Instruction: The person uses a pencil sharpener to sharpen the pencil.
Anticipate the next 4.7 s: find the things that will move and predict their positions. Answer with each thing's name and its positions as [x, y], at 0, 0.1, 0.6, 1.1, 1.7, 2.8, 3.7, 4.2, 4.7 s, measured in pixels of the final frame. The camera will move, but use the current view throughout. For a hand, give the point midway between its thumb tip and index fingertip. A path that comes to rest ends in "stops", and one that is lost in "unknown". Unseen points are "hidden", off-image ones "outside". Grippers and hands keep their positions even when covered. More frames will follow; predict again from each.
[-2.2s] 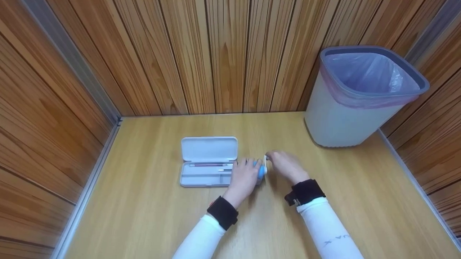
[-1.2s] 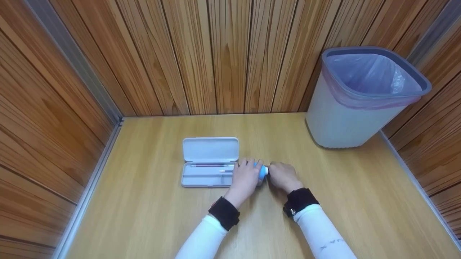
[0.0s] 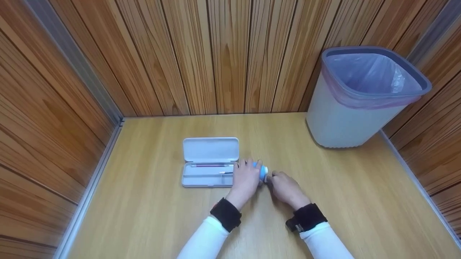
white crank handle of the blue pencil sharpener: [267, 176] [267, 177] [266, 179] [268, 178] [269, 174] [268, 162] [265, 161] [266, 167] [267, 170]
right hand: [272, 182] [272, 182] [272, 185] [274, 183] [275, 177] [271, 161] [271, 159] [270, 164] [272, 171]

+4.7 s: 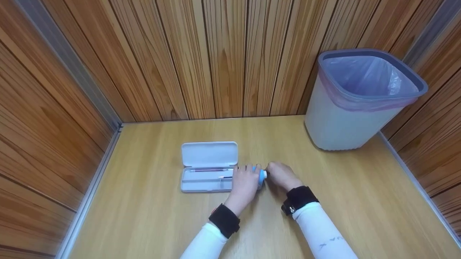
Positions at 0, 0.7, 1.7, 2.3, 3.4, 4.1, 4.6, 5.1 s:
white crank handle of the blue pencil sharpener: [266, 173] [266, 180] [266, 184] [268, 181] [268, 172] [265, 165] stops
right hand: [271, 174] [271, 186] [272, 190] [273, 187] [272, 173] [269, 163] stops

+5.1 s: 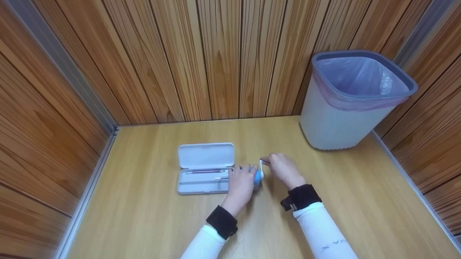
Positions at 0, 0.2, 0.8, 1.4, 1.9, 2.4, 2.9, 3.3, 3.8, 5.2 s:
white crank handle of the blue pencil sharpener: [261, 164] [261, 164] [260, 166] [261, 170] [263, 174] [263, 176] [263, 177] [263, 177] [263, 181] [264, 181]
right hand: [266, 161] [268, 162] [265, 163] [266, 168] [270, 178] [268, 180] [269, 181] [269, 180] [267, 186] [268, 184]

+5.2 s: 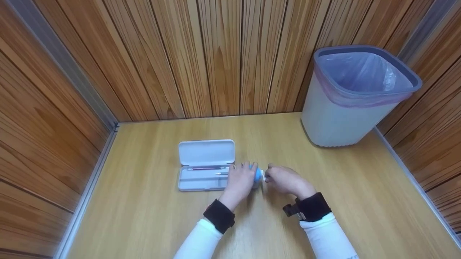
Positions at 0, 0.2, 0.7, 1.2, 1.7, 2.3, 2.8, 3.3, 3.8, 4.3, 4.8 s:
white crank handle of the blue pencil sharpener: [265, 178] [265, 175] [265, 171] [265, 167] [264, 166] [263, 164] [262, 165] [263, 172] [263, 176] [263, 180] [263, 182]
right hand: [269, 182] [269, 178] [269, 173] [269, 168] [268, 165] [267, 162] [266, 164] [269, 174] [267, 181] [268, 185] [270, 187]

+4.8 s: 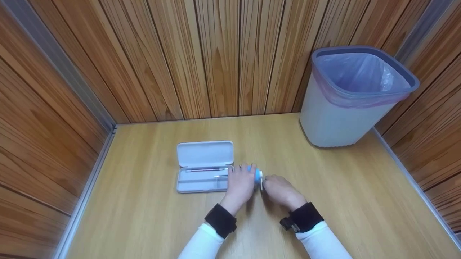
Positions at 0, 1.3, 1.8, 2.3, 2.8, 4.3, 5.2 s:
white crank handle of the blue pencil sharpener: [262, 183] [261, 164] [260, 164] [262, 171] [262, 175] [265, 178] [264, 169]
right hand: [269, 188] [266, 162] [265, 163] [267, 171] [267, 179] [268, 181] [268, 169]

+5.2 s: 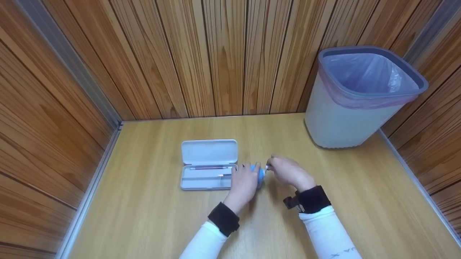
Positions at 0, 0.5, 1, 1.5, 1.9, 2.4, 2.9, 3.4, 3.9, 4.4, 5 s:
white crank handle of the blue pencil sharpener: [267, 168] [265, 164] [263, 165] [265, 171] [266, 174] [266, 180] [268, 177] [268, 170] [265, 163] [263, 166] [265, 172]
right hand: [271, 169] [269, 163] [269, 164] [271, 173] [271, 177] [272, 186] [272, 180] [272, 171] [269, 161] [268, 165] [272, 173]

